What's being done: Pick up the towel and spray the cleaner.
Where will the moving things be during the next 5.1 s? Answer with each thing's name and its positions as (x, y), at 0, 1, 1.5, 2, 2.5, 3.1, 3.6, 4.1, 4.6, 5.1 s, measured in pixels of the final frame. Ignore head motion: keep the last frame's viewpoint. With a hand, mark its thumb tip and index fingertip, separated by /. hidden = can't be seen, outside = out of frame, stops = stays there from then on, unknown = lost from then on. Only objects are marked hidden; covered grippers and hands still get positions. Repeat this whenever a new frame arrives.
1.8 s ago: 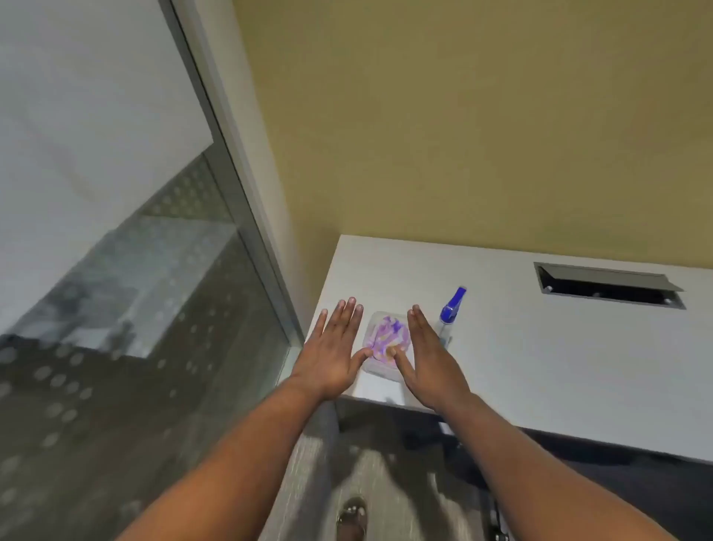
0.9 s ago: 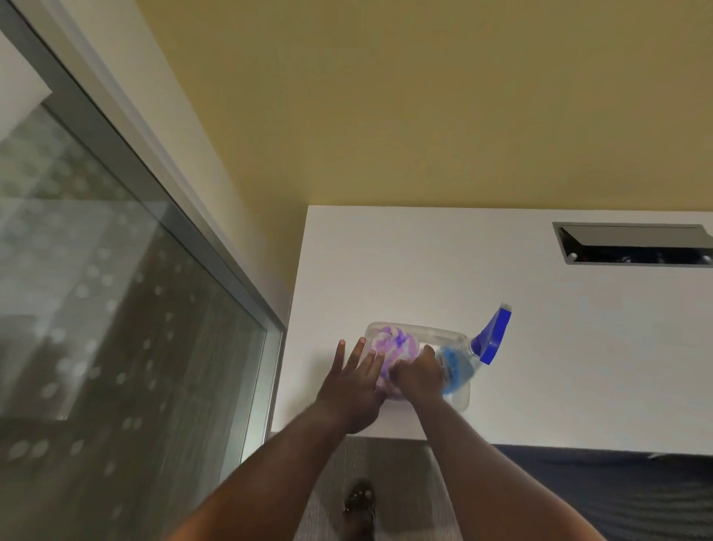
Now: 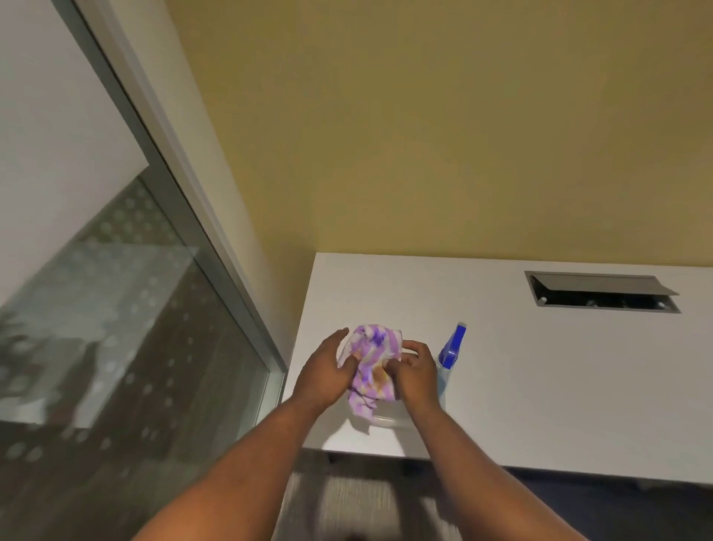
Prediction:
purple and white striped towel: (372, 366) (417, 405) (382, 373) (378, 359) (370, 341) (407, 216) (443, 195) (425, 160) (404, 173) (395, 181)
spray bottle with blue nozzle: (446, 368) (446, 368) (446, 368) (436, 381) (437, 372) (500, 421) (612, 486) outside outside (536, 499)
left hand: (359, 351)/(352, 330) (431, 378)/(400, 344) (378, 350)/(373, 339) (370, 332)/(370, 334) (357, 314)/(359, 317) (380, 190)/(391, 179) (405, 141)/(421, 127) (361, 98)/(374, 90) (342, 116)/(351, 111) (338, 132)/(346, 125)
right hand: (384, 360)/(399, 345) (436, 357)/(417, 353) (447, 347)/(484, 323) (422, 365)/(458, 335) (430, 332)/(444, 321) (478, 294)/(507, 311) outside/(677, 333) (552, 496)/(577, 476) (519, 463)/(556, 468) (527, 390)/(552, 408)

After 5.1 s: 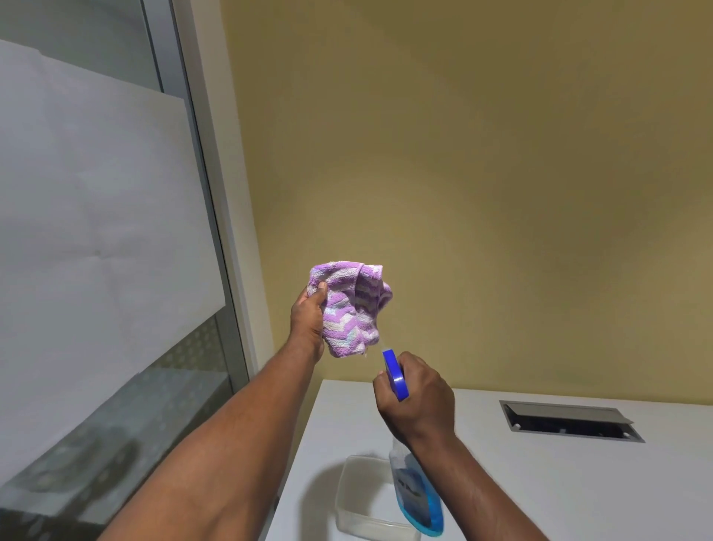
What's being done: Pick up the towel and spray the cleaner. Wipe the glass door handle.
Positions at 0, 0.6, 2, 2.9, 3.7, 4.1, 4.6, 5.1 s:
purple and white striped towel: (351, 307) (357, 347) (354, 405) (306, 443) hidden hidden hidden hidden
spray bottle with blue nozzle: (410, 457) (393, 439) (409, 481) (409, 481) (409, 481) hidden hidden hidden
left hand: (327, 287)/(332, 284) (337, 330)/(341, 329) (335, 386)/(339, 385) (280, 412)/(279, 405) unknown
right hand: (386, 377)/(400, 389) (375, 380)/(395, 392) (394, 456)/(429, 418) (293, 448)/(304, 417) unknown

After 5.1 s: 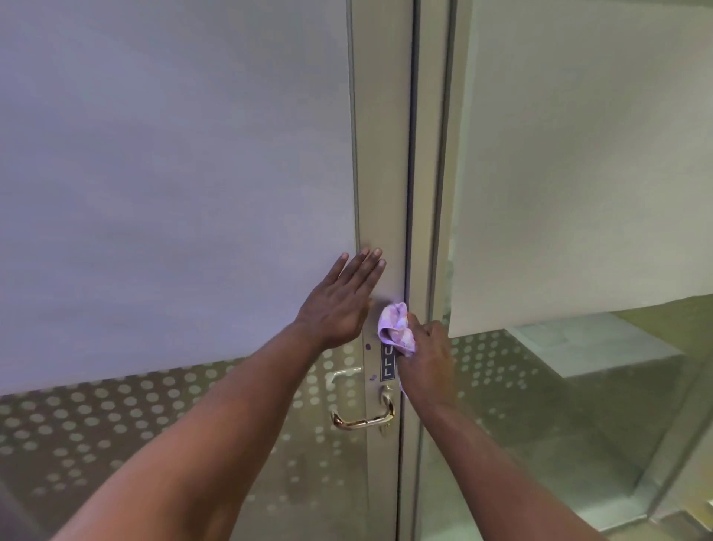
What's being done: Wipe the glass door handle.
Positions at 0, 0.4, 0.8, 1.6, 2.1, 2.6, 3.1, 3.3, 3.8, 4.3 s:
purple and white striped towel: (396, 329) (389, 333) (372, 355) (389, 344) (392, 396) (374, 393) (387, 348) (386, 374) (405, 394) (423, 369)
left hand: (367, 296)/(376, 257) (361, 291)/(372, 256) (363, 289)/(372, 256) (362, 289)/(372, 257) (363, 290)/(372, 258) (363, 289)/(372, 257) (362, 289)/(373, 257) (363, 289)/(373, 257) (376, 305)/(379, 264) (400, 361)/(404, 342)
right hand: (405, 354)/(406, 315) (398, 358)/(399, 322) (382, 376)/(373, 336) (402, 360)/(399, 331) (403, 405)/(395, 392) (384, 405)/(374, 382) (395, 372)/(395, 337) (399, 393)/(395, 368) (402, 381)/(409, 373) (421, 357)/(423, 340)

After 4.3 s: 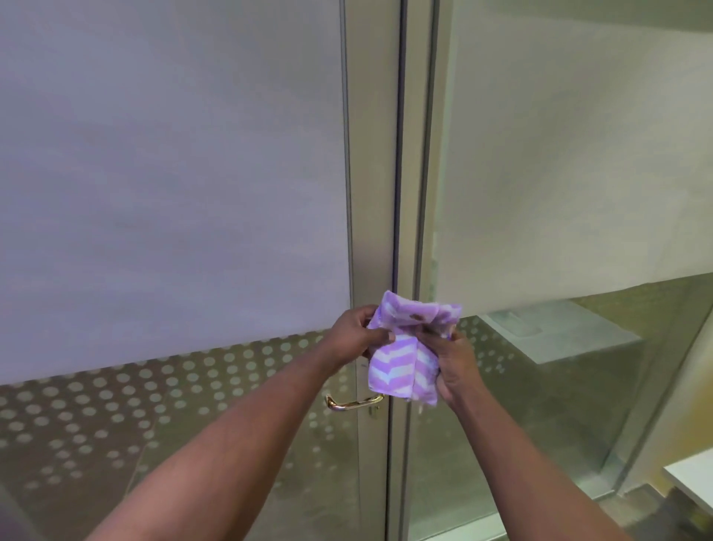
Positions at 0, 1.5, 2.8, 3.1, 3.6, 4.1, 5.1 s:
purple and white striped towel: (411, 346) (402, 324) (368, 358) (367, 375) (367, 327) (370, 378) (339, 389)
left hand: (390, 339)/(394, 323) (391, 340)/(389, 318) (353, 275)/(366, 249) (356, 275)/(367, 248) (355, 275)/(368, 248) (355, 274)/(368, 248) (364, 278)/(369, 247)
right hand: (409, 334)/(411, 320) (408, 322)/(390, 332) (386, 380)/(372, 351) (386, 402)/(372, 369) (381, 350)/(372, 318) (374, 396)/(377, 382) (329, 409)/(345, 388)

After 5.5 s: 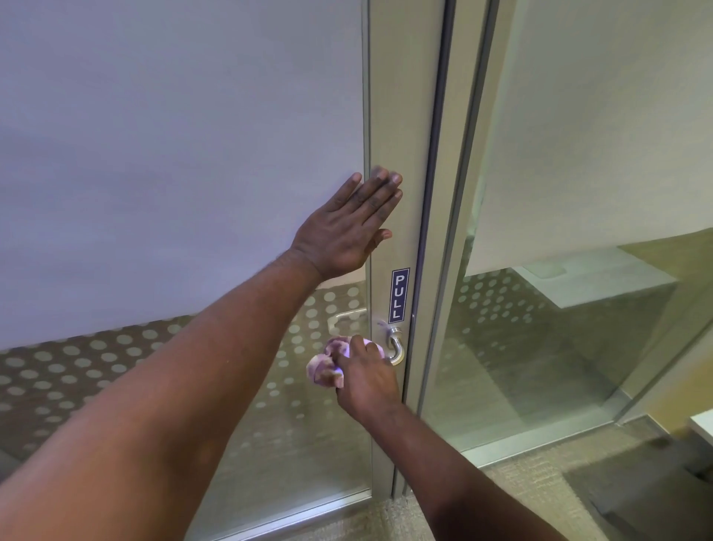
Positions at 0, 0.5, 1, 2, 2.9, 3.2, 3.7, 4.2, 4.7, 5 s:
purple and white striped towel: (339, 361) (371, 383) (398, 375) (375, 333) (388, 279) (386, 287) (391, 335) (439, 363) (458, 331) (471, 346)
left hand: (387, 223)/(394, 181) (386, 226)/(394, 182) (386, 225)/(392, 181) (387, 225)/(393, 180) (377, 219)/(393, 181) (376, 219)/(392, 182) (379, 221)/(393, 184) (380, 226)/(394, 186) (455, 333)/(478, 243) (471, 338)/(504, 271)
right hand: (343, 385)/(337, 355) (384, 418)/(365, 397) (398, 372)/(391, 369) (386, 351)/(386, 329) (393, 301)/(391, 264) (403, 299)/(391, 271) (400, 355)/(395, 330) (436, 364)/(437, 348) (469, 321)/(466, 299) (480, 334)/(498, 315)

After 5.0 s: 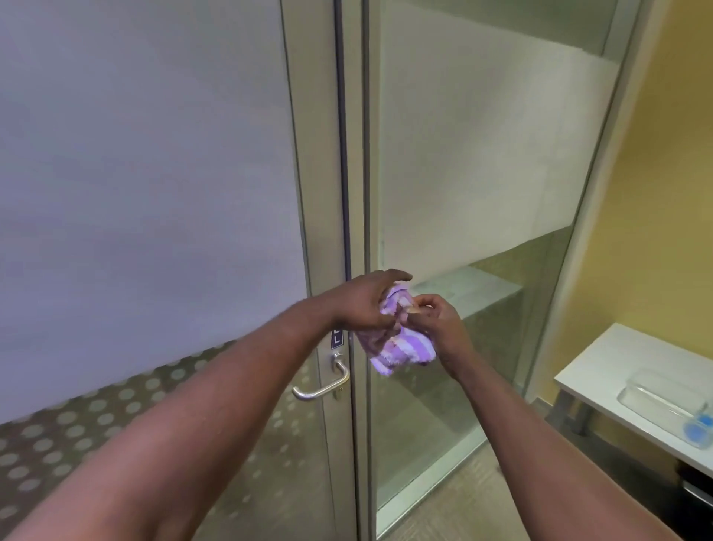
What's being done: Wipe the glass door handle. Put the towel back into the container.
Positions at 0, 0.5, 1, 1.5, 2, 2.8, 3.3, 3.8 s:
purple and white striped towel: (398, 332) (455, 313) (543, 303) (624, 301) (683, 307) (678, 336) (672, 374) (664, 385)
left hand: (397, 324)/(407, 277) (441, 292)/(439, 283) (543, 293)/(542, 253) (609, 308)/(605, 288) (669, 302)/(656, 278) (685, 327)/(655, 312) (671, 364)/(668, 365) (663, 391)/(666, 385)
right hand: (402, 321)/(410, 308) (457, 322)/(471, 294) (545, 295)/(562, 281) (648, 284)/(662, 276) outside (691, 354)/(705, 354) (678, 383)/(683, 392) (661, 394)/(664, 403)

